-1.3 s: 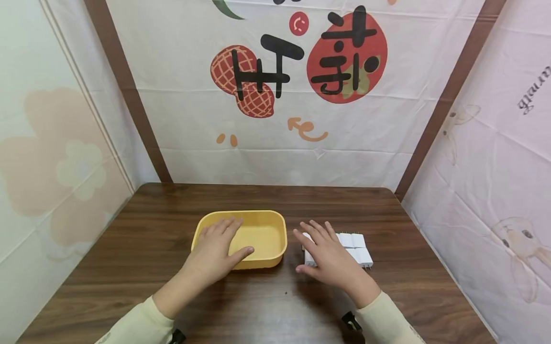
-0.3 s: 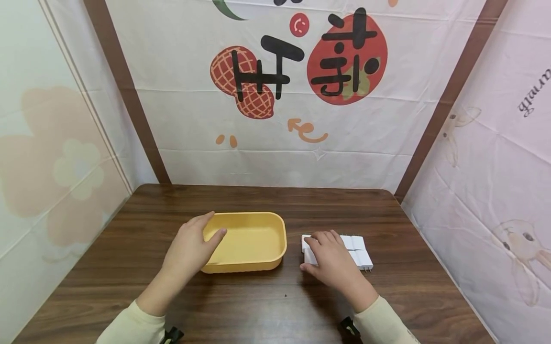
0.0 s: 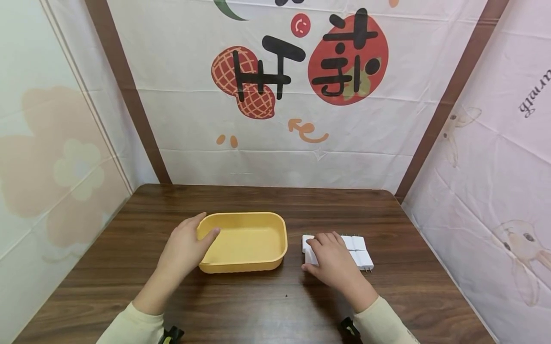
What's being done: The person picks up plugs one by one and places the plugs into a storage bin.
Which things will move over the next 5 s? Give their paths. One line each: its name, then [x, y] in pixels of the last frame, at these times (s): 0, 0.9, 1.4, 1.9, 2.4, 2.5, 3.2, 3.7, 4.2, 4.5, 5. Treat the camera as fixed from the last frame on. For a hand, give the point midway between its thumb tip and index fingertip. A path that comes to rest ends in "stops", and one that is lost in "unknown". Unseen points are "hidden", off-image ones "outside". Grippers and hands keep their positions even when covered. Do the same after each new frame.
left hand: [201, 220] [187, 223] [188, 230] [186, 233] [188, 232] stops
right hand: [294, 253] [297, 259] [298, 262] [298, 263] [298, 262] [298, 262] [297, 264] [297, 263] [296, 262] [296, 260] [293, 256]

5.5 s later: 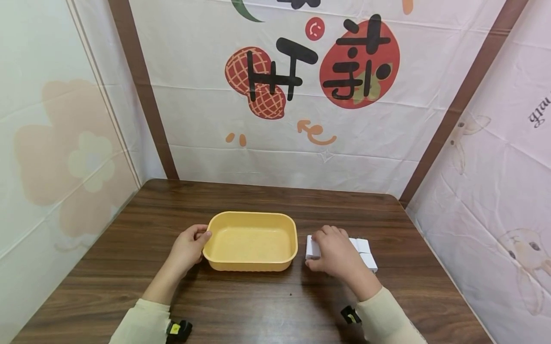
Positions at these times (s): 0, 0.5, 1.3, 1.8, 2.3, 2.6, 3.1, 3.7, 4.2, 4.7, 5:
white plug: [313, 249] [308, 245] [290, 241] [277, 239] [269, 240] [263, 241] [255, 242] [247, 242] [242, 243] [232, 245] [229, 247]
right hand: [299, 251] [292, 247] [274, 243] [263, 240] [254, 242] [249, 243] [241, 245] [235, 246] [229, 248] [222, 251] [217, 253]

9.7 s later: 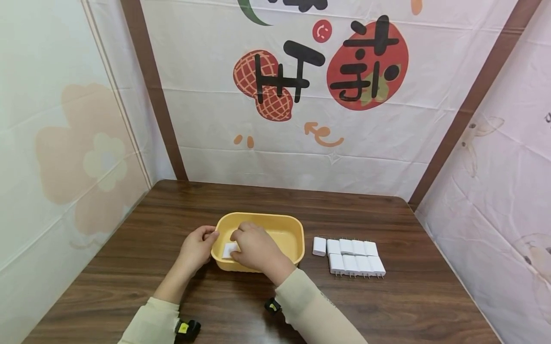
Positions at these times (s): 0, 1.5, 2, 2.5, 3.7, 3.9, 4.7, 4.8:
right hand: [222, 246] [252, 243] [268, 234] [286, 230] [301, 239] [302, 243] [308, 248] [308, 248]

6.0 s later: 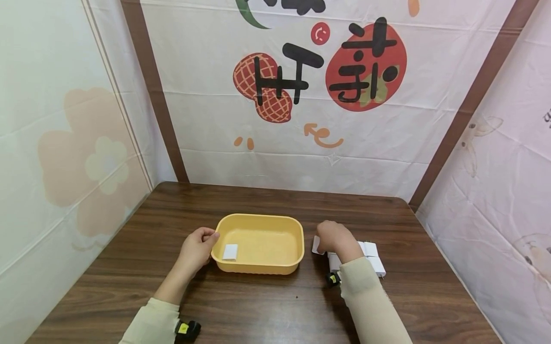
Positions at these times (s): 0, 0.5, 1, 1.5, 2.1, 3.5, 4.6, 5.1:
white plug: [318, 245] [317, 240] [317, 235] [316, 230] [307, 230] [278, 231] [258, 232] [249, 231]
right hand: [309, 247] [309, 240] [307, 234] [306, 231] [295, 231] [269, 233] [248, 233] [239, 232]

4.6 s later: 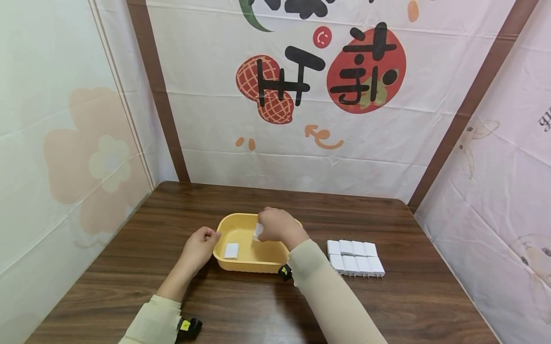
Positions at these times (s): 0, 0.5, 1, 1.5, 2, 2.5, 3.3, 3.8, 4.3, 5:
white plug: [259, 231] [251, 230] [241, 229] [237, 231] [234, 234] stops
right hand: [250, 233] [240, 232] [231, 230] [227, 232] [225, 234] [223, 236] [223, 236] [223, 237] [223, 236] [228, 235]

